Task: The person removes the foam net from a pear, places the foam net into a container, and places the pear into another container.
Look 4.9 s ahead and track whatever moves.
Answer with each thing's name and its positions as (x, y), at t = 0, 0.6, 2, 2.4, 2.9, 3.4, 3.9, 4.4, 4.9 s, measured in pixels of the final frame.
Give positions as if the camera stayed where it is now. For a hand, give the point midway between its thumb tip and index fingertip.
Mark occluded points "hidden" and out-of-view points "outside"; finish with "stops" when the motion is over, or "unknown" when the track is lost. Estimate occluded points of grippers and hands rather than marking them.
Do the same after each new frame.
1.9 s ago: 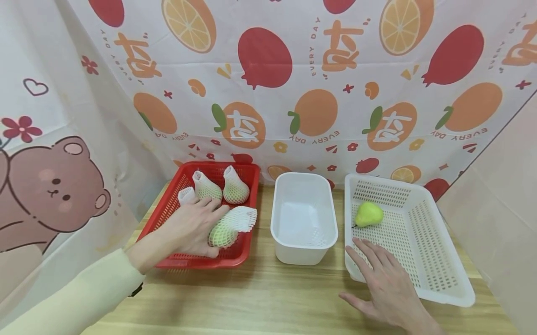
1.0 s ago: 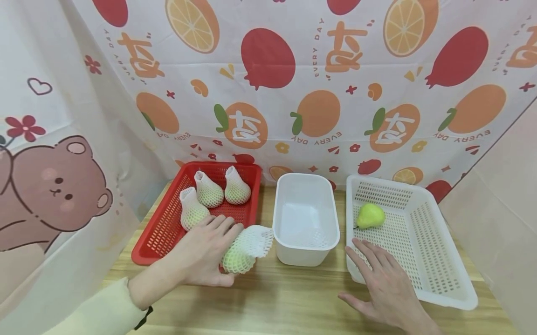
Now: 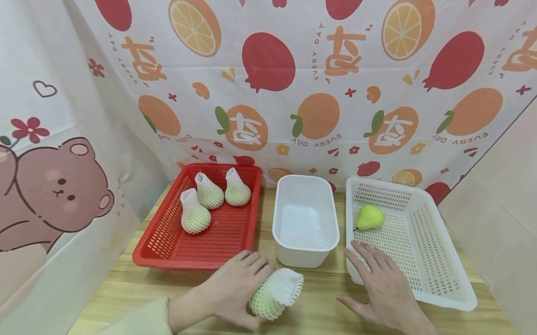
green pear: (271, 299) (282, 308) (285, 306) (289, 299) (297, 293) (303, 291) (304, 290) (309, 292) (313, 287)
white foam net: (277, 293) (288, 303) (287, 303) (290, 297) (297, 292) (299, 290) (300, 289) (302, 292) (305, 287)
left hand: (253, 298) (268, 308) (271, 304) (276, 297) (282, 294) (285, 293) (287, 294) (280, 293) (283, 295)
right hand: (329, 274) (327, 276) (319, 283) (311, 288) (300, 292) (291, 290) (287, 290) (297, 298) (305, 289)

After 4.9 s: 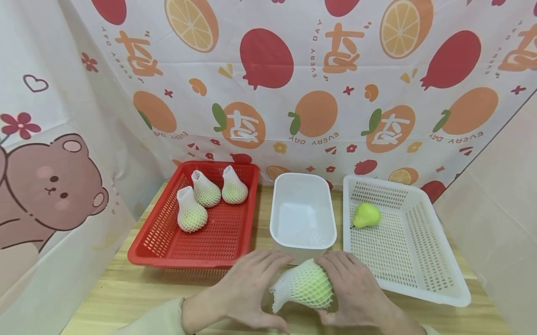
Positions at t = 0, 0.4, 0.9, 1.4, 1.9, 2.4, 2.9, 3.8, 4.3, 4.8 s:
green pear: (310, 285) (305, 288) (301, 293) (298, 296) (296, 293) (296, 291) (298, 291) (305, 290) (316, 285) (337, 275)
white foam net: (302, 286) (299, 288) (299, 293) (296, 296) (292, 293) (291, 291) (292, 291) (297, 291) (298, 286) (298, 281)
left hand: (280, 293) (286, 297) (289, 293) (288, 294) (282, 293) (280, 291) (281, 291) (286, 288) (286, 286) (283, 281)
right hand: (303, 287) (299, 289) (295, 290) (289, 296) (293, 299) (301, 291) (292, 295) (293, 294) (305, 290) (329, 279)

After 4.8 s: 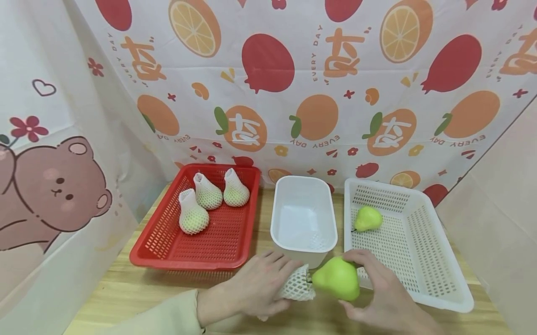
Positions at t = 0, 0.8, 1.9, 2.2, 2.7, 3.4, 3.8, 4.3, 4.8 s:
green pear: (337, 278) (372, 269) (379, 263) (380, 263) (381, 262) (390, 252) (389, 245) (382, 239) (376, 234)
white foam net: (298, 284) (302, 260) (310, 213) (310, 218) (304, 237) stops
left hand: (284, 283) (287, 258) (299, 214) (296, 218) (290, 219) (281, 223) (278, 237) (273, 256) (269, 268)
right hand: (329, 282) (361, 272) (372, 269) (372, 268) (370, 265) (379, 254) (377, 248) (369, 243) (363, 237)

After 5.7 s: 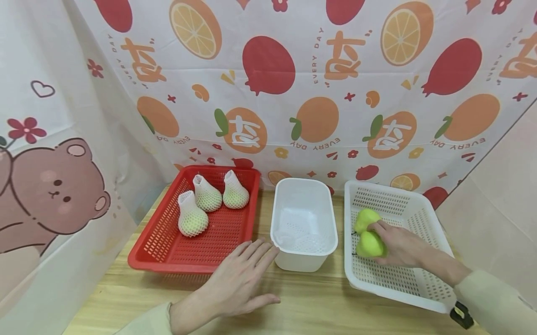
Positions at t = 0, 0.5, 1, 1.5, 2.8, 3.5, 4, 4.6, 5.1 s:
pear in white foam net: (192, 217) (192, 217) (192, 217) (192, 217) (192, 217) (192, 217) (192, 217) (197, 215) (204, 214)
left hand: (265, 275) (265, 275) (259, 272) (238, 259) (174, 225) (168, 217) (170, 211) (176, 216) (183, 219)
right hand: (358, 247) (362, 253) (364, 247) (364, 246) (335, 274) (333, 278) (333, 279) stops

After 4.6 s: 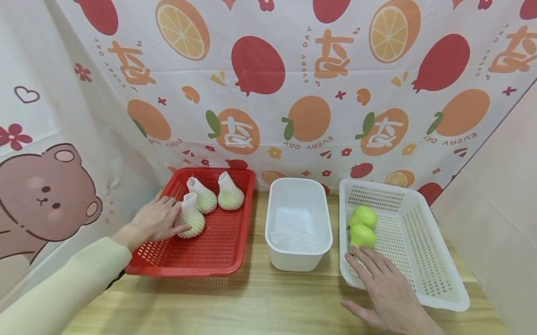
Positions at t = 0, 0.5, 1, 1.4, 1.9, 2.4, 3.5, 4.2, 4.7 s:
pear in white foam net: (190, 218) (197, 217) (200, 216) (206, 219) (210, 223) (208, 228) (207, 222) (213, 227) (223, 234)
left hand: (170, 219) (177, 222) (181, 223) (187, 229) (190, 231) (186, 233) (185, 227) (191, 234) (203, 241)

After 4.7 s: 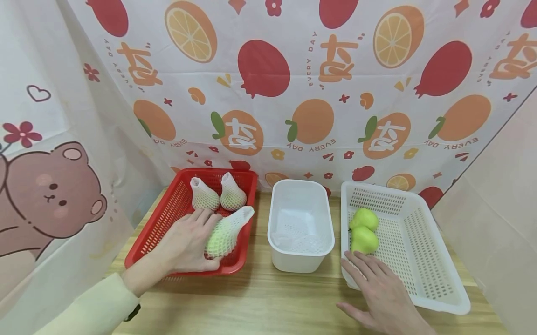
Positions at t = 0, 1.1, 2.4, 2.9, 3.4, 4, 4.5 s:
pear in white foam net: (227, 234) (251, 268) (276, 307) (274, 309) (273, 310) (271, 309) (276, 308)
left hand: (207, 240) (233, 276) (262, 315) (260, 316) (259, 318) (255, 319) (262, 315)

